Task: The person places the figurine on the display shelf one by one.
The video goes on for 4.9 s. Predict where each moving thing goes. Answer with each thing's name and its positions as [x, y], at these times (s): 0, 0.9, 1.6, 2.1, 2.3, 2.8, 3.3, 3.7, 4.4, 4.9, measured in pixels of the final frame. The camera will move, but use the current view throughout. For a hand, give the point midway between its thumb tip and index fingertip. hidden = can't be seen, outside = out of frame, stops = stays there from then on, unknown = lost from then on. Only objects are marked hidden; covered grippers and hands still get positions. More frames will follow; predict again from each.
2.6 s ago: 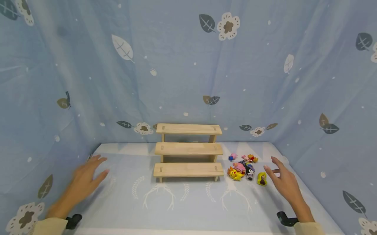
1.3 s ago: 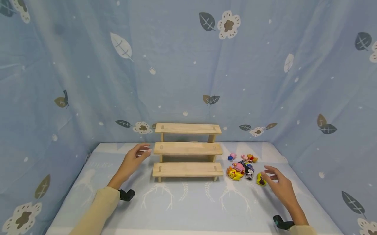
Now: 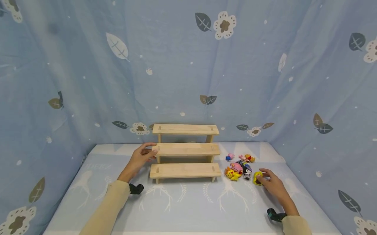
yellow hooded figurine: [258, 178] [256, 181] [256, 182] [255, 178] [255, 174] [250, 166] [242, 160] [235, 154] [222, 147] [210, 141]
right hand: [258, 173] [254, 176] [253, 178] [253, 174] [252, 170] [248, 163] [240, 158] [232, 152] [220, 144] [207, 138]

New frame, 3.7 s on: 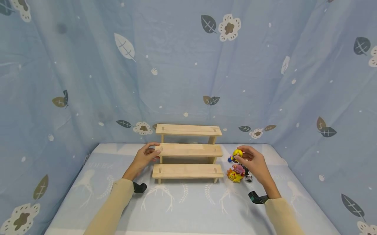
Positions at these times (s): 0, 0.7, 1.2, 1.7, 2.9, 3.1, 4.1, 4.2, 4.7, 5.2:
yellow hooded figurine: [237, 155] [225, 148] [212, 141] [199, 136] [174, 126] stops
right hand: [235, 153] [222, 145] [210, 139] [196, 134] [170, 124] [169, 124] [186, 125] [190, 127] [216, 139] [234, 156]

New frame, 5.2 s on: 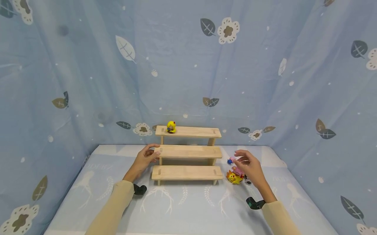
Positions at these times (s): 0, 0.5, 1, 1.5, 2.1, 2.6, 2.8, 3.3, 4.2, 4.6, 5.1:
Pikachu figurine with orange hat: [233, 178] [233, 178] [233, 178] [233, 178] [232, 181] [233, 179] [236, 174] [240, 168] [238, 160] [233, 154] [225, 146]
right hand: [233, 157] [236, 170] [231, 175] [230, 179] [228, 181] [231, 180] [233, 174] [237, 167] [236, 158] [231, 152] [224, 145]

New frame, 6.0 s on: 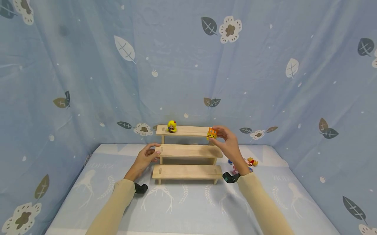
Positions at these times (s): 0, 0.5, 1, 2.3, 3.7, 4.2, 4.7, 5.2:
Pikachu figurine with orange hat: [211, 134] [203, 131] [195, 127] [191, 126] stops
right hand: [210, 134] [201, 130] [192, 126] [189, 126] [238, 155] [243, 166] [240, 169] [237, 170]

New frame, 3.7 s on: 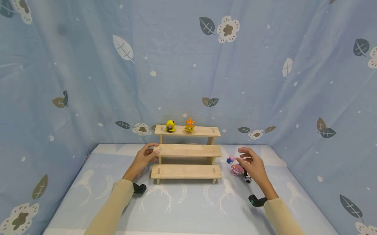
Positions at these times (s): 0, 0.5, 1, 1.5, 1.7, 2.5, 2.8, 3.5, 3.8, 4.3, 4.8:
pink figurine: [237, 170] [237, 170] [237, 170] [238, 170] [238, 170] [239, 165] [239, 160] [238, 151] [236, 148] [230, 142] [225, 136]
right hand: [236, 154] [241, 165] [238, 168] [236, 169] [236, 169] [238, 164] [238, 159] [237, 149] [234, 147] [229, 141] [223, 135]

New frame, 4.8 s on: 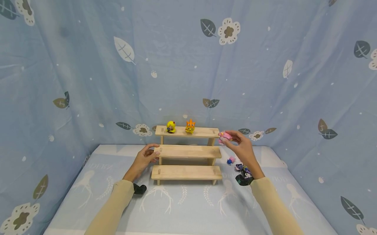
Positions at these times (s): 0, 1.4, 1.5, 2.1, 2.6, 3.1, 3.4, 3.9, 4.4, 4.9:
pink figurine: [225, 138] [208, 129] stops
right hand: [224, 137] [207, 127] [207, 127] [215, 128] [229, 139] [241, 151] [248, 155] [253, 160] [252, 164] [248, 171]

